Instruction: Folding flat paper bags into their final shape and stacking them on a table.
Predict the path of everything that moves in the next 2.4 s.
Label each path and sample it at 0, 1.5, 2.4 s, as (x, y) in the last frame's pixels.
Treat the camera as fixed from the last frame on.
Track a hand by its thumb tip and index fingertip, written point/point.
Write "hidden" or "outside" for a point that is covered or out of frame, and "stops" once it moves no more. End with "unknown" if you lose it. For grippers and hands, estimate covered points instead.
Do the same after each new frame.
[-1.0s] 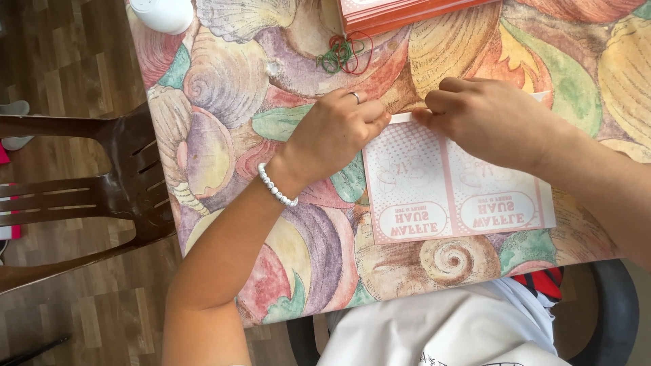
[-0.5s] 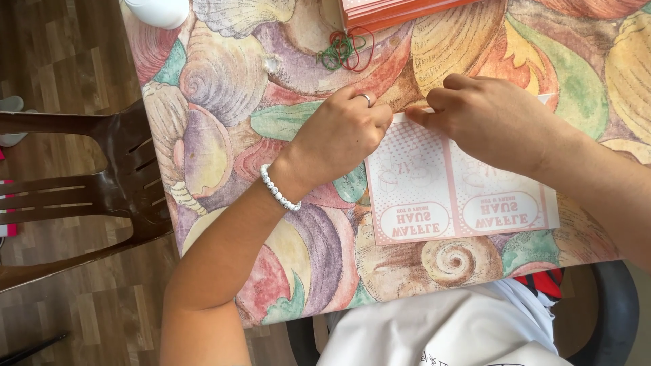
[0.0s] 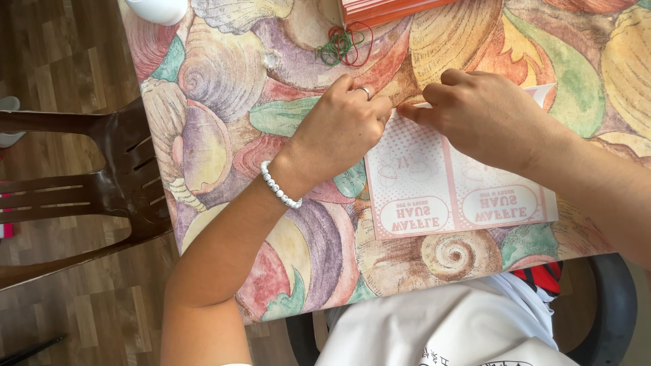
left hand: (369, 113)/(365, 133) (403, 122)/(425, 101) (415, 128)/(463, 94)
right hand: (443, 110)/(405, 110) (480, 111)/(458, 106) (533, 96)/(521, 108)

